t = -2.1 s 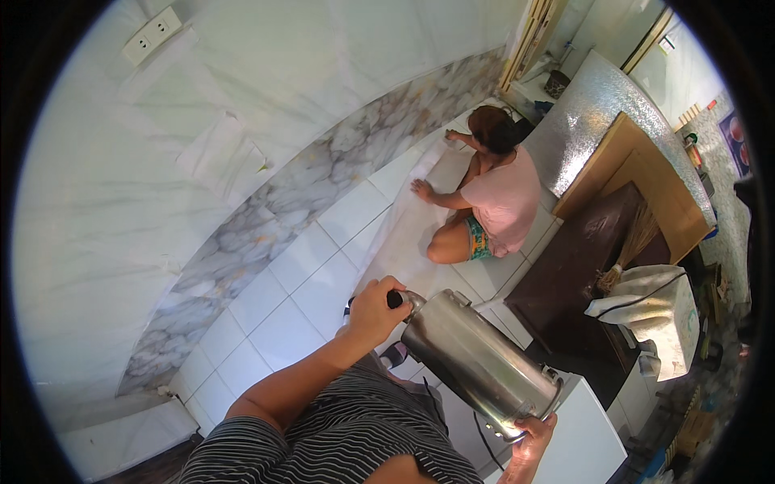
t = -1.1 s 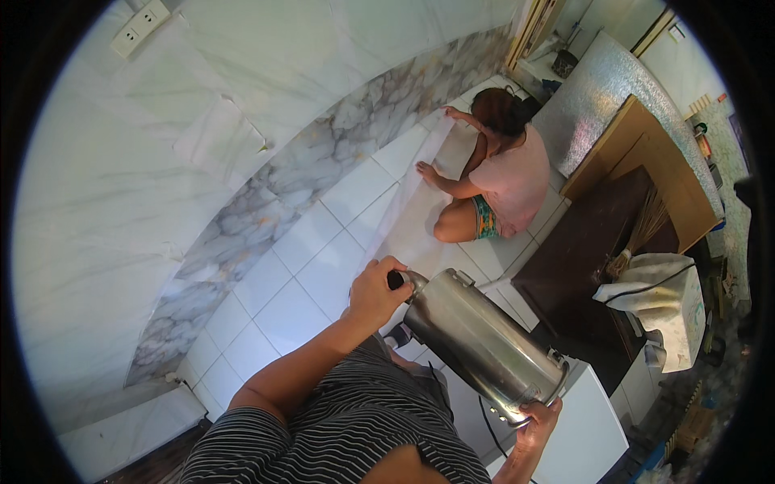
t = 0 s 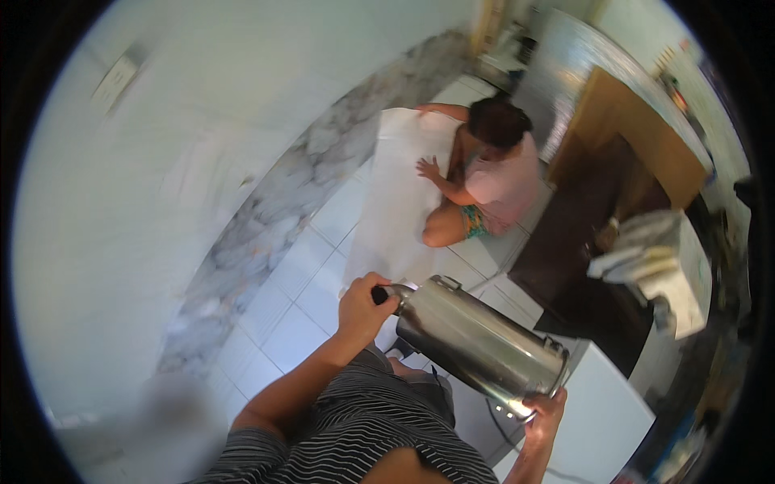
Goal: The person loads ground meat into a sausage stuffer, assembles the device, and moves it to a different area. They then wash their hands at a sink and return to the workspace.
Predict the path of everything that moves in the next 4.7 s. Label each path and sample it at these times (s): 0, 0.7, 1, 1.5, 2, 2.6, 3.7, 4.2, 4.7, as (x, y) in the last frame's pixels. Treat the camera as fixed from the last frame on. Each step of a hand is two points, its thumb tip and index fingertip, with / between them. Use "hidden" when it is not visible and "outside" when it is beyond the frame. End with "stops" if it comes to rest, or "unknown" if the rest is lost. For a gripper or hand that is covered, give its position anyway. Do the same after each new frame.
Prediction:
steel sausage stuffer cylinder: (480, 345) (492, 383) (490, 410) (463, 381) (429, 406) (409, 348) (427, 351) (432, 354) (421, 354)
left hand: (391, 300)/(382, 286) (440, 242)/(439, 229) (462, 269)/(464, 260) (435, 257)/(438, 245) (394, 317)/(395, 299) (339, 290)/(335, 278) (336, 314)/(328, 302) (341, 320)/(333, 309) (330, 323)/(321, 312)
right hand: (527, 399)/(539, 378) (481, 413)/(487, 406) (478, 444)/(481, 443) (451, 432)/(460, 424) (436, 479)/(456, 460) (441, 424)/(454, 411) (475, 411)/(476, 398) (481, 412)/(485, 396) (474, 409)/(476, 393)

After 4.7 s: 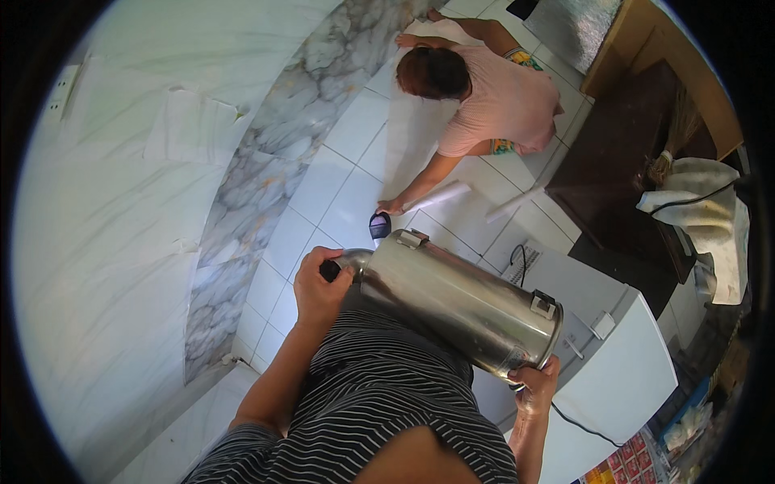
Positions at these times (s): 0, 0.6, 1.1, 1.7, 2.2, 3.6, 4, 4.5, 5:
steel sausage stuffer cylinder: (460, 305) (468, 304) (470, 299) (479, 307) (492, 310) (665, 424) (671, 404) (695, 370) (709, 373)
left hand: (349, 270)/(338, 257) (362, 271)/(351, 259) (362, 265)/(352, 253) (368, 266)/(357, 252) (375, 261)/(365, 249) (711, 361)/(719, 348) (711, 353)/(716, 344) (720, 315)/(723, 314) (726, 315)/(730, 313)
right hand: (517, 373)/(521, 353) (521, 373)/(528, 357) (524, 371)/(529, 352) (525, 378)/(534, 360) (530, 381)/(536, 365) (628, 474)/(630, 472) (624, 477)/(620, 478) (684, 401)/(683, 400) (699, 407)/(698, 407)

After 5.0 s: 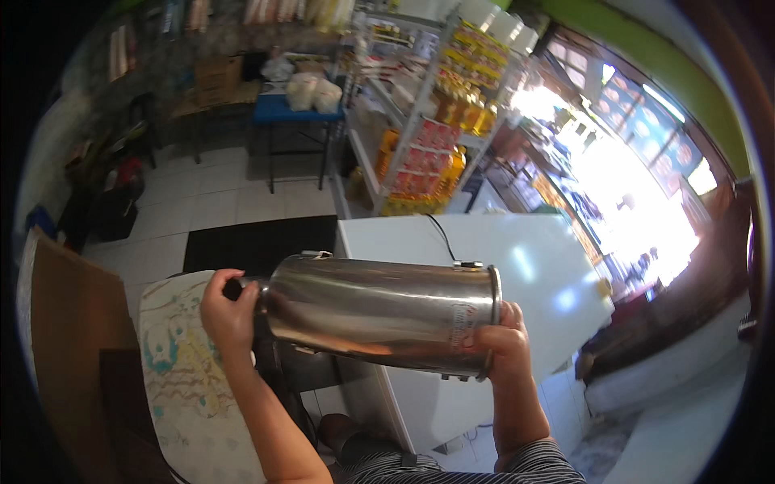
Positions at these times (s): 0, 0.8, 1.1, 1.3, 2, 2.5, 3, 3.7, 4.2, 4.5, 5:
steel sausage stuffer cylinder: (381, 315) (278, 204) (250, 192) (246, 201) (234, 212) (241, 212) (236, 202) (218, 234) (210, 210) (209, 207) (206, 241)
left hand: (248, 286)/(237, 275) (188, 200)/(178, 197) (176, 211)/(165, 212) (171, 227)/(162, 229) (169, 228)/(160, 231) (176, 225)/(167, 226) (170, 223)/(161, 226) (153, 283)/(145, 285) (166, 282)/(156, 287) (178, 267)/(173, 276) (205, 287)/(202, 296)
right hand: (469, 342)/(452, 317) (366, 198)/(359, 192) (335, 171)/(335, 152) (324, 158)/(323, 150) (298, 161)/(300, 147) (310, 167)/(308, 164) (301, 155)/(293, 151) (256, 217)/(248, 221) (249, 191)/(240, 192) (231, 181)/(223, 185) (217, 217)/(213, 222)

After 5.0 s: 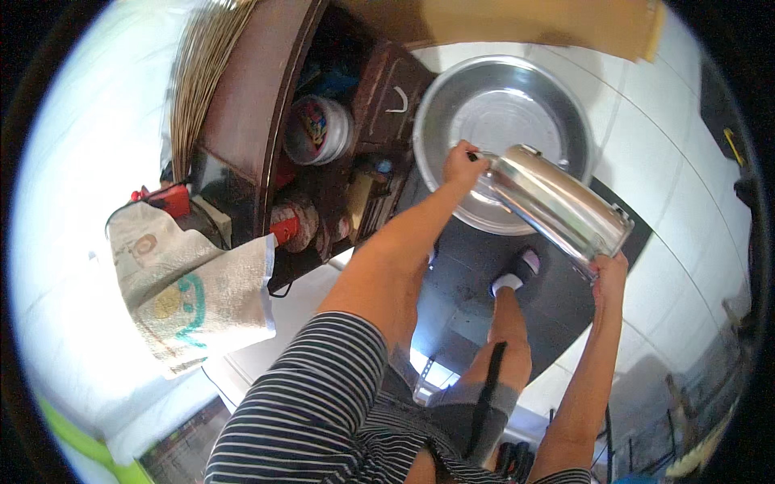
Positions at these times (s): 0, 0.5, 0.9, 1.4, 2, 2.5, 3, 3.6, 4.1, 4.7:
steel sausage stuffer cylinder: (557, 208) (512, 184) (509, 185) (508, 163) stops
left hand: (487, 160)/(475, 149) (460, 162)/(448, 154) (461, 166)/(449, 157) (446, 218)/(441, 208) (361, 347)/(361, 343) (385, 328)/(385, 332) (445, 310)/(441, 309) (570, 89)/(558, 100) (670, 190)/(666, 203) unknown
right hand: (596, 256)/(597, 239) (552, 214)/(552, 203) (550, 214)/(552, 206) (570, 247)/(568, 246) (627, 308)/(626, 302) (659, 373)/(649, 380) unknown

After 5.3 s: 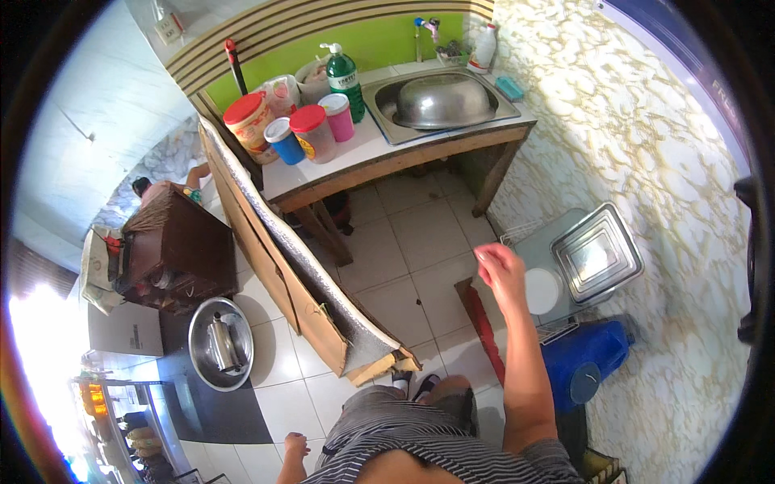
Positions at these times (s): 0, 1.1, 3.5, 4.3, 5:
steel mixing bowl: (443, 102) (430, 89) (239, 426) outside outside
left hand: (303, 438)/(303, 437) (400, 473)/(395, 474) (486, 433)/(482, 432) (546, 404)/(545, 403) (539, 414)/(540, 409)
right hand: (482, 252)/(480, 251) (465, 88)/(468, 97) (185, 442)/(185, 433) (385, 483)/(376, 481) (413, 479)/(405, 480)

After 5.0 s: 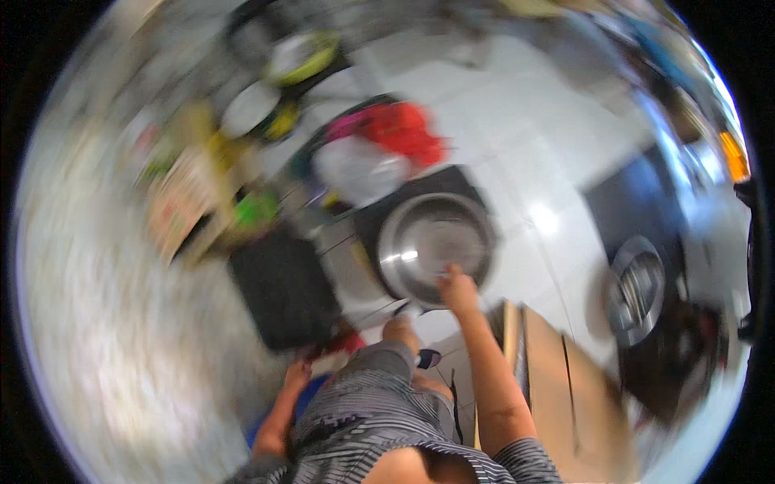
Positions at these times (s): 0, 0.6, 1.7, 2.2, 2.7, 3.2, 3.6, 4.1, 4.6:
steel mixing bowl: (437, 248) (448, 284) hidden hidden hidden hidden hidden hidden hidden
left hand: (311, 365)/(310, 365) (469, 221)/(475, 217) outside outside outside outside outside outside outside
right hand: (439, 280)/(448, 269) outside outside outside outside outside outside outside outside

